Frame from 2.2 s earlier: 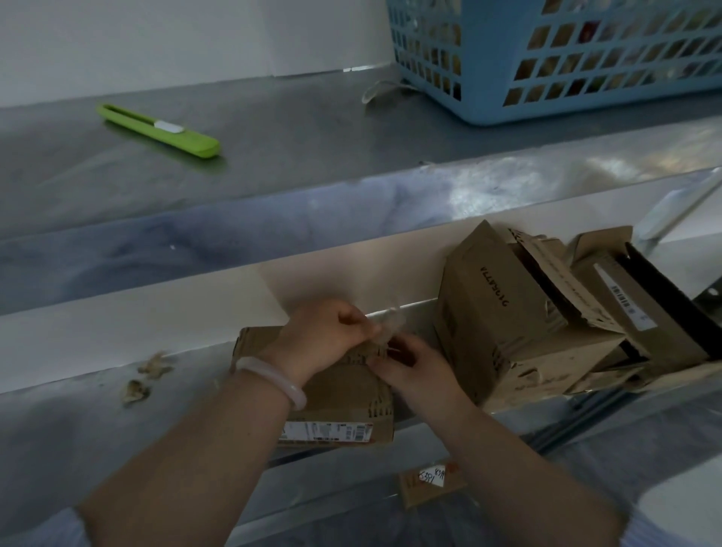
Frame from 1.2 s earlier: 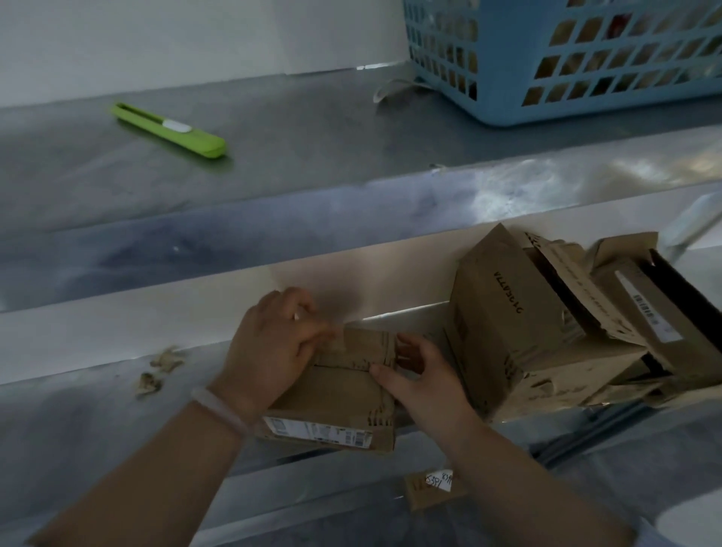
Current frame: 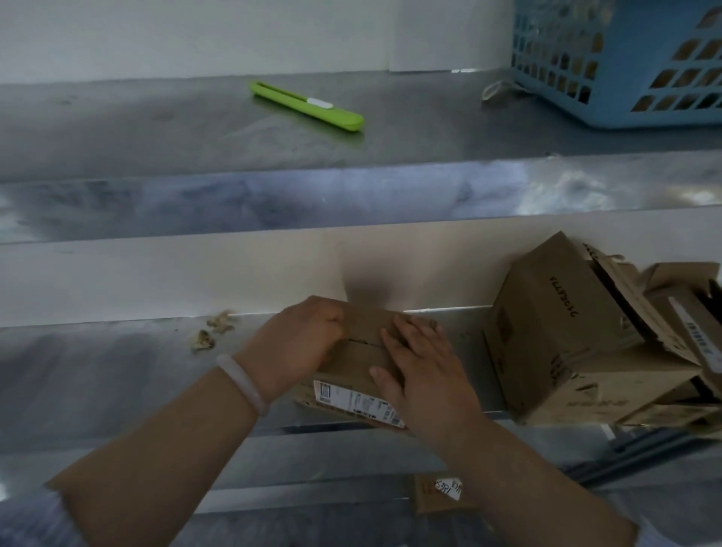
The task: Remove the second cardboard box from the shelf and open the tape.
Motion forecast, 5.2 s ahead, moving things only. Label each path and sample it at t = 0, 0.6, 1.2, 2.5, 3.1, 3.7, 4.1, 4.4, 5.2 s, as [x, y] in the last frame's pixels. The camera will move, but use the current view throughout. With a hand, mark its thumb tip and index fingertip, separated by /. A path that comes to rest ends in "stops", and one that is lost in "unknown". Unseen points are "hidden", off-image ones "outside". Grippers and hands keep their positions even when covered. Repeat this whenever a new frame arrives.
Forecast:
small cardboard box with red heart logo: [359, 370] [355, 365] [349, 363] [348, 361] [345, 360] [344, 361] [345, 361] [355, 360] [362, 360]
long strip of clear packing tape: hidden [340, 339] [300, 325] [276, 347] [282, 346] [272, 350] [239, 353] [213, 355] [213, 355]
left hand: [331, 344]/[337, 343] [348, 337]/[338, 329] [309, 313]/[309, 323] [282, 322]/[292, 328] [288, 333]/[289, 343] [271, 338]/[277, 328] [241, 332]/[244, 328] [278, 334]/[292, 331] [322, 360]/[321, 330]
right hand: [373, 364]/[382, 327] [375, 363]/[378, 318] [377, 363]/[379, 318] [374, 361]/[381, 323] [373, 359]/[381, 324] [380, 363]/[379, 324] [383, 368]/[392, 326] [413, 356]/[425, 325] [411, 363]/[403, 336]

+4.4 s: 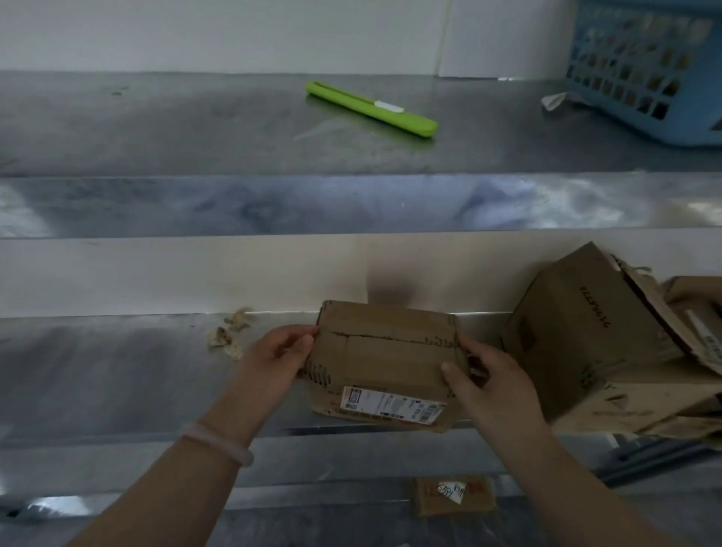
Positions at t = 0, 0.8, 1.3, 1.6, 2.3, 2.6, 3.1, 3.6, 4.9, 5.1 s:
small cardboard box with red heart logo: [384, 363] [390, 363] [393, 345] [413, 341] [418, 376] [428, 370] [433, 336] [435, 339] [416, 391] [411, 395]
small crumpled tape scrap: hidden hidden hidden hidden hidden hidden hidden [316, 313] [292, 357] [292, 357]
left hand: [306, 335]/[320, 332] [351, 362]/[347, 332] [358, 345]/[323, 271] [323, 367]/[339, 289] [368, 390]/[314, 325] [380, 420]/[306, 313] [352, 348]/[400, 318] [318, 319]/[326, 316] [385, 415]/[365, 385] [383, 420]/[373, 389]
right hand: [443, 361]/[453, 330] [441, 367]/[430, 340] [426, 340]/[448, 289] [509, 314]/[484, 304] [472, 400]/[476, 377] [489, 400]/[494, 364] [488, 390]/[504, 356] [488, 397]/[504, 357] [467, 383]/[501, 336] [449, 386]/[474, 352]

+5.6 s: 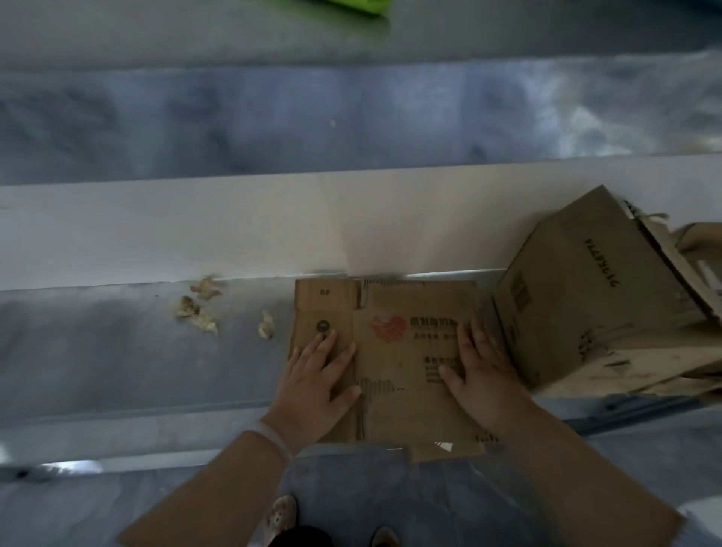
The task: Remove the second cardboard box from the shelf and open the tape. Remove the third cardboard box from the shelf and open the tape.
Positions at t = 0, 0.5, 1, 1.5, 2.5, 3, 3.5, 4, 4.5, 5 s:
small cardboard box with red heart logo: [389, 363] [392, 394] [263, 450] outside outside outside outside hidden hidden hidden
left hand: [364, 388]/[352, 336] [306, 397]/[280, 386] [180, 439]/[169, 427] outside outside outside outside outside outside/[274, 477] [538, 375]/[570, 299]
right hand: [440, 358]/[465, 318] [480, 395]/[497, 388] [427, 429]/[426, 436] outside outside outside outside outside outside [577, 451]/[697, 423]

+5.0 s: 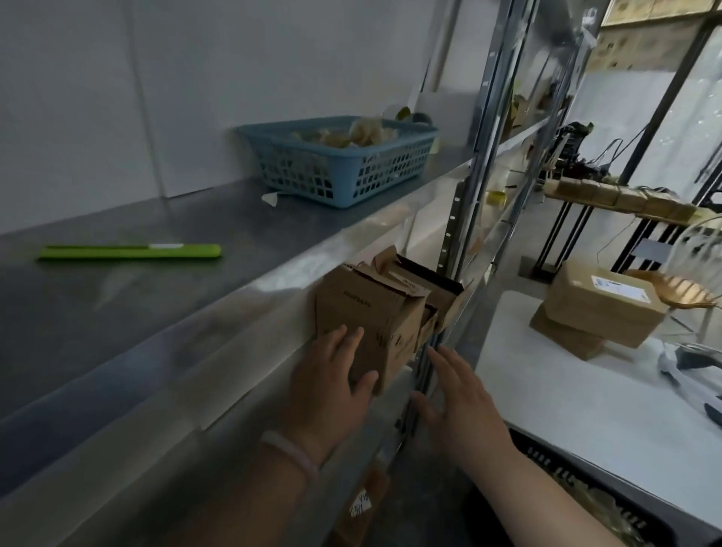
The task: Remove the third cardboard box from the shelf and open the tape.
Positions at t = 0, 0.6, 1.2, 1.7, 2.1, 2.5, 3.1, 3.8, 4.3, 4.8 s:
P&G cardboard box: [367, 321] [372, 319] [323, 361] [310, 368] [304, 406] [273, 413] [263, 410] [272, 405] [267, 406] [268, 411]
left hand: [374, 369]/[359, 325] [388, 312]/[358, 295] [310, 356]/[278, 358] [299, 393]/[257, 388] [295, 394]/[244, 369] [265, 442]/[216, 442] [239, 462]/[215, 455] [277, 403]/[251, 381] [278, 402]/[252, 388] [279, 418]/[244, 392]
right hand: [411, 389]/[430, 340] [407, 298]/[406, 287] [361, 332]/[347, 316] [352, 330]/[343, 312] [339, 373]/[302, 340] [316, 404]/[277, 390] [279, 434]/[249, 405] [298, 382]/[278, 363] [335, 376]/[328, 367] [336, 376]/[331, 371]

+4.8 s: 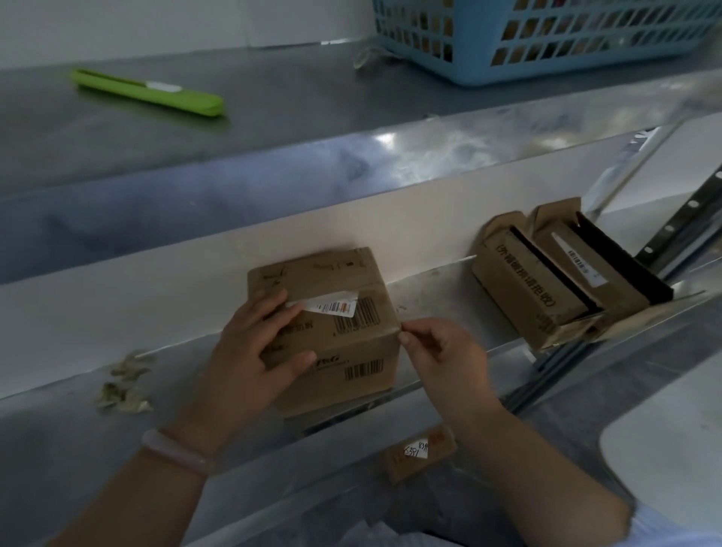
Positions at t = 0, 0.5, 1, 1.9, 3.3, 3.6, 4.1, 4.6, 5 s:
P&G cardboard box: [325, 333] [323, 332] [329, 336] [333, 360] [316, 332] stops
left hand: [312, 350]/[300, 305] [312, 361]/[298, 305] [274, 324]/[269, 288] [295, 325]/[303, 288] [312, 339]/[290, 302] [313, 337]/[294, 305] [323, 340]/[308, 296] [339, 335]/[327, 299] [339, 336]/[326, 298]
right hand: [402, 335]/[396, 326] [393, 320]/[398, 316] [367, 312]/[388, 265] [349, 373]/[321, 315] [392, 319]/[392, 321] [389, 323]/[384, 335] [402, 329]/[402, 315] [389, 327]/[388, 315] [393, 324]/[395, 332]

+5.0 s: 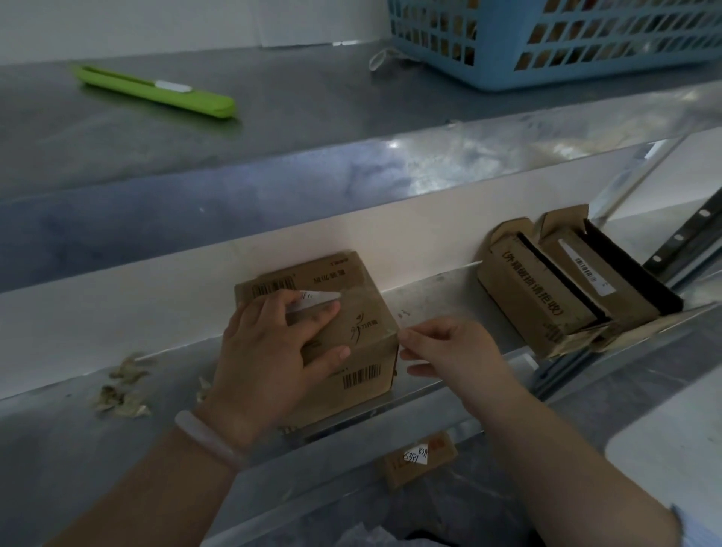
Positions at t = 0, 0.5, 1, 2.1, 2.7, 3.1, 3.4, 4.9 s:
short piece of clear tape: [400, 333] [403, 324] [390, 298] [387, 301] [390, 281] [382, 295] [381, 272] [376, 275]
left hand: [343, 344]/[330, 304] [343, 347]/[330, 307] [343, 345]/[331, 307] [335, 359]/[333, 314] [336, 357]/[333, 314] [335, 359]/[333, 315] [334, 363]/[335, 316] [323, 338]/[324, 310]
right hand: [399, 332]/[400, 339] [404, 317]/[401, 323] [389, 302]/[404, 292] [391, 294]/[392, 297] [394, 289]/[393, 270] [381, 307]/[388, 292] [387, 270]/[382, 268] [378, 277]/[382, 269]

